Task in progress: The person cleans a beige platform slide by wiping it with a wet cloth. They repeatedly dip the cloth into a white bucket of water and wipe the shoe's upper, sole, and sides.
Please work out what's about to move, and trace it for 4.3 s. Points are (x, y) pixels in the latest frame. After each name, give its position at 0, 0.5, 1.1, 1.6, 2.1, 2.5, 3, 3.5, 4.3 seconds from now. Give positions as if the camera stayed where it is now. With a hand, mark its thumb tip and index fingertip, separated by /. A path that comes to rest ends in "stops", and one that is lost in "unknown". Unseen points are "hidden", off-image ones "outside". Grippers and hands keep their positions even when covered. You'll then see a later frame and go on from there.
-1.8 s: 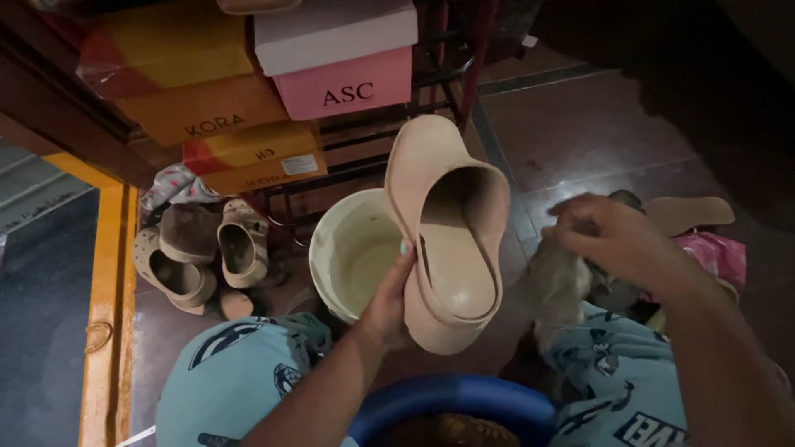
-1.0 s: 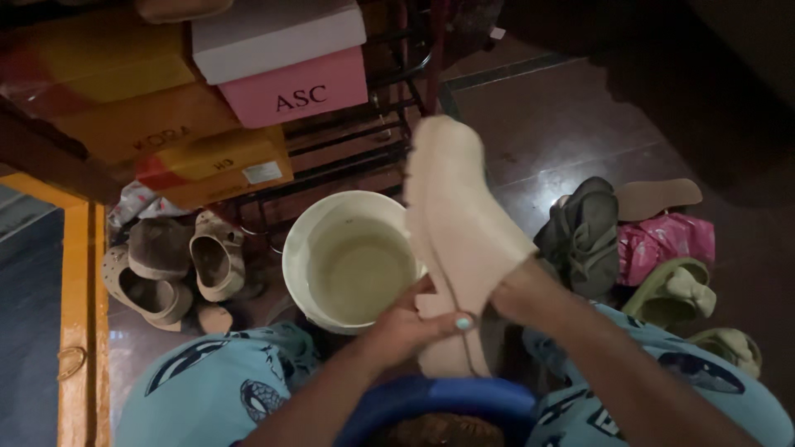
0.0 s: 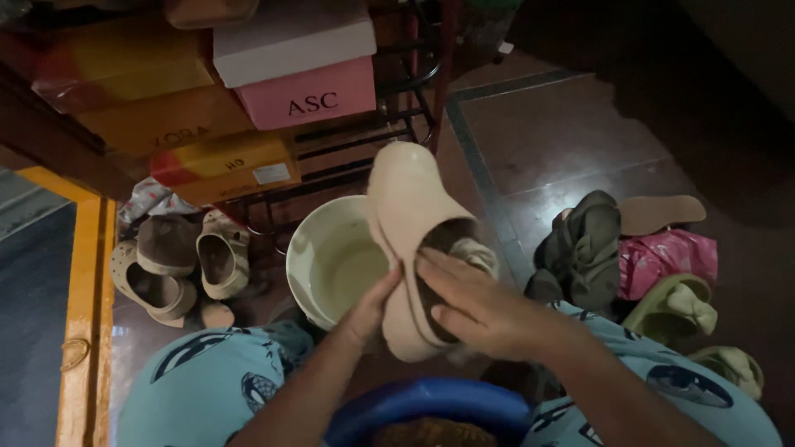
beige platform slide: (420, 246) (424, 254) (407, 238) (428, 251) (470, 257) (441, 257) (400, 239) (450, 270) (408, 251)
grey-beige wiping cloth: (472, 258) (418, 290) (463, 288) (487, 309) (505, 325) (485, 321) (454, 302) (466, 294) (491, 278)
left hand: (394, 264)/(432, 271) (378, 258)/(429, 263) (370, 237)/(431, 252) (403, 258)/(437, 260) (459, 286)/(471, 293) (424, 270)/(442, 269) (376, 254)/(412, 252) (428, 286)/(456, 283) (355, 242)/(426, 243)
right hand: (441, 311)/(422, 258) (442, 309)/(412, 268) (446, 335)/(407, 296) (456, 292)/(435, 253) (444, 238)/(437, 219) (441, 245)/(432, 234) (454, 287)/(437, 263) (464, 258)/(453, 250) (498, 255)/(495, 237)

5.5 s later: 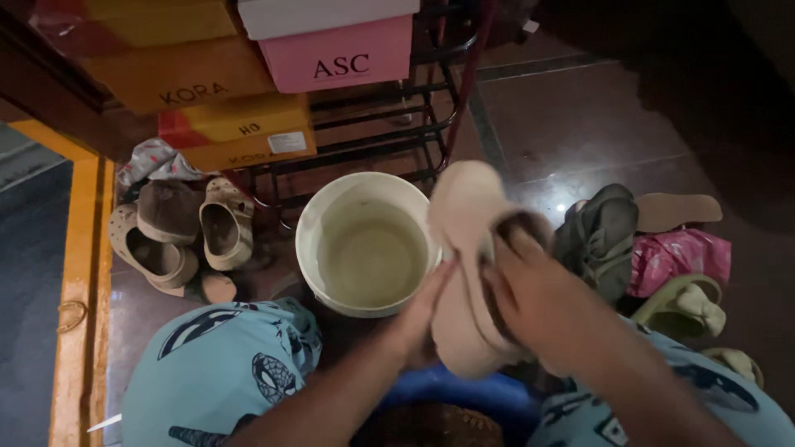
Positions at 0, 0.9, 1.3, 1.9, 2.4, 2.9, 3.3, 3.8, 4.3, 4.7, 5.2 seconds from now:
beige platform slide: (478, 267) (484, 286) (487, 290) (422, 239) (472, 293) (456, 254) (485, 259) (484, 257) (471, 238) (442, 228) (462, 245)
grey-beige wiping cloth: hidden (529, 340) (534, 351) (447, 271) (529, 346) (476, 320) hidden hidden hidden (501, 303) (510, 325)
left hand: (446, 261)/(484, 268) (465, 276)/(484, 280) (468, 290)/(485, 303) (384, 231)/(428, 241) (445, 267)/(479, 282) (411, 239)/(467, 256) (446, 262)/(476, 272) (443, 254)/(484, 270) (439, 257)/(472, 259) (409, 253)/(446, 248) (441, 275)/(464, 272)
right hand: (494, 276)/(492, 244) (447, 203)/(438, 189) (450, 215)/(441, 196) (485, 314)/(437, 267) (483, 272)/(477, 260) (509, 364)/(446, 327) (516, 287)/(503, 272) (508, 276)/(507, 251) (501, 263)/(500, 240) (495, 278)/(503, 248) (495, 246)/(508, 230)

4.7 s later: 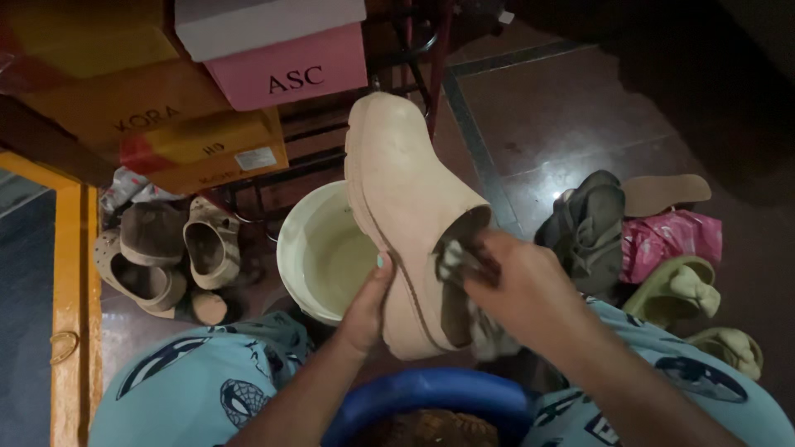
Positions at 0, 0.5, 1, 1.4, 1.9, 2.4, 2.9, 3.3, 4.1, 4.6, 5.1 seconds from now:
beige platform slide: (415, 226) (438, 241) (422, 228) (444, 228) (430, 232) (408, 214) (397, 191) (388, 166) (416, 207) (448, 231) (440, 228)
grey-beige wiping cloth: (475, 298) (488, 319) (472, 310) (480, 309) (488, 307) (489, 321) (487, 330) (489, 327) (517, 318) (472, 317) (454, 358)
left hand: (382, 254)/(421, 246) (418, 274)/(443, 269) (395, 257)/(430, 251) (424, 270)/(446, 260) (407, 271)/(434, 257) (385, 254)/(412, 235) (389, 251)/(393, 229) (378, 245)/(387, 215) (354, 224)/(420, 223) (393, 236)/(448, 246) (381, 232)/(444, 247)
right hand: (466, 274)/(474, 243) (467, 240)/(481, 223) (463, 266)/(457, 235) (485, 241)/(489, 228) (463, 244)/(455, 233) (467, 278)/(459, 268) (460, 289)/(453, 289) (470, 272)/(454, 281) (508, 285)/(485, 273) (454, 275)/(440, 247) (443, 349)/(416, 342)

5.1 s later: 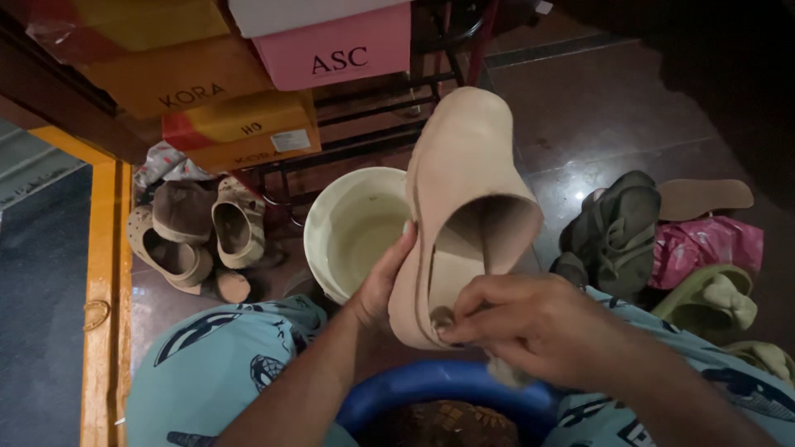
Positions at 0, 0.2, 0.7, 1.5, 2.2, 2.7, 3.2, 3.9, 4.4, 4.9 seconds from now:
beige platform slide: (465, 219) (454, 222) (469, 244) (474, 241) (469, 250) (473, 234) (476, 252) (508, 271) (465, 233) (473, 252)
grey-beige wiping cloth: (478, 348) (484, 333) (484, 293) (497, 208) (483, 236) (508, 257) (530, 241) (560, 219) stops
left hand: (405, 220)/(468, 238) (402, 220)/(455, 233) (434, 234)/(466, 247) (477, 268)/(452, 240) (464, 280)/(449, 250) (463, 276)/(444, 235) (460, 280)/(459, 256) (477, 301)/(480, 289) (441, 260)/(454, 242) (451, 277)/(454, 246)
right hand: (467, 339)/(440, 330) (473, 315)/(442, 296) (479, 279)/(464, 269) (495, 227)/(489, 191) (489, 238)/(470, 230) (493, 239)/(486, 206) (505, 215)/(486, 210) (561, 171)/(549, 149) (484, 276)/(460, 277) (505, 222)/(492, 211)

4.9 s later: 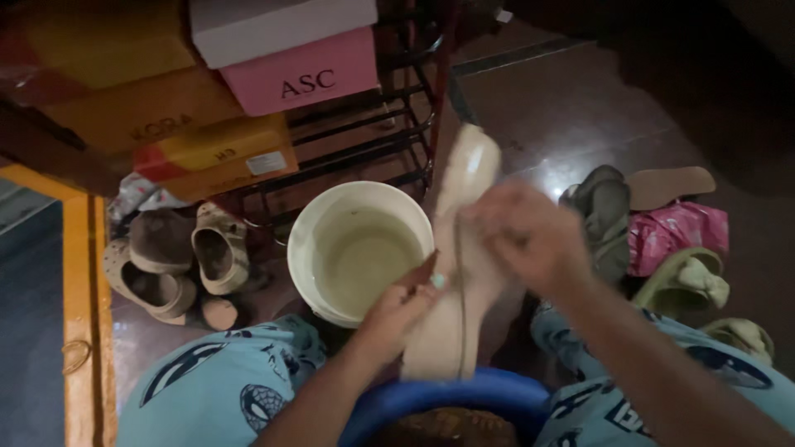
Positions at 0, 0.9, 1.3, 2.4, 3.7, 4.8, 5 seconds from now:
beige platform slide: (460, 258) (505, 259) (494, 250) (434, 206) (465, 247) (403, 231) (402, 235)
grey-beige wiping cloth: (543, 226) (551, 223) (542, 236) (474, 296) (482, 268) (454, 340) (447, 327)
left hand: (439, 285)/(441, 253) (487, 320)/(455, 259) (478, 323)/(447, 255) (433, 283)/(394, 218) (455, 311)/(439, 247) (377, 246)/(410, 249) (376, 246)/(405, 247)
right hand: (487, 228)/(473, 218) (556, 165)/(553, 157) (554, 165)/(546, 159) (473, 239)/(460, 237) (480, 218)/(481, 197) (440, 306)/(437, 300) (442, 296)/(437, 282)

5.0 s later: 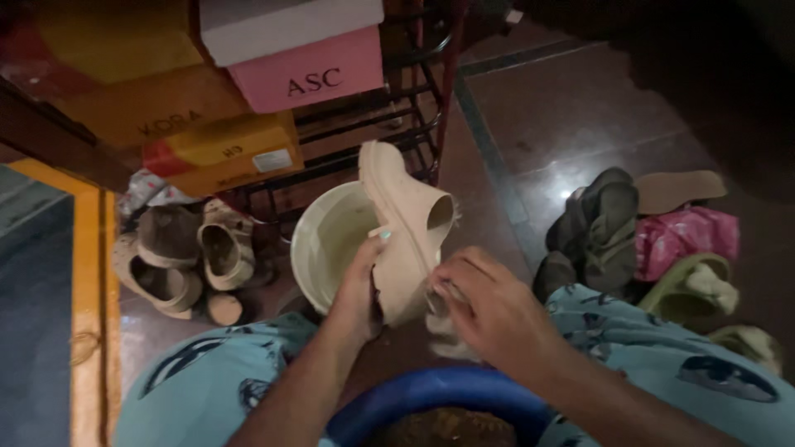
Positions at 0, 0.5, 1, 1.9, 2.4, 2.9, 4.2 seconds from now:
beige platform slide: (404, 231) (478, 262) (448, 239) (422, 240) (437, 237) (482, 290) (478, 298)
grey-beige wiping cloth: (447, 323) (528, 259) (534, 234) (523, 273) (516, 297) (546, 254) (555, 247)
left hand: (378, 241)/(407, 243) (456, 306)/(459, 264) (417, 280)/(438, 241) (401, 259)/(417, 247) (404, 263)/(416, 259) (435, 285)/(442, 275) (447, 294)/(450, 288)
right hand: (443, 292)/(438, 278) (518, 184)/(518, 168) (478, 272)/(460, 264) (492, 247)/(471, 229) (430, 322)/(412, 295) (557, 179)/(569, 159) (529, 179)/(529, 169)

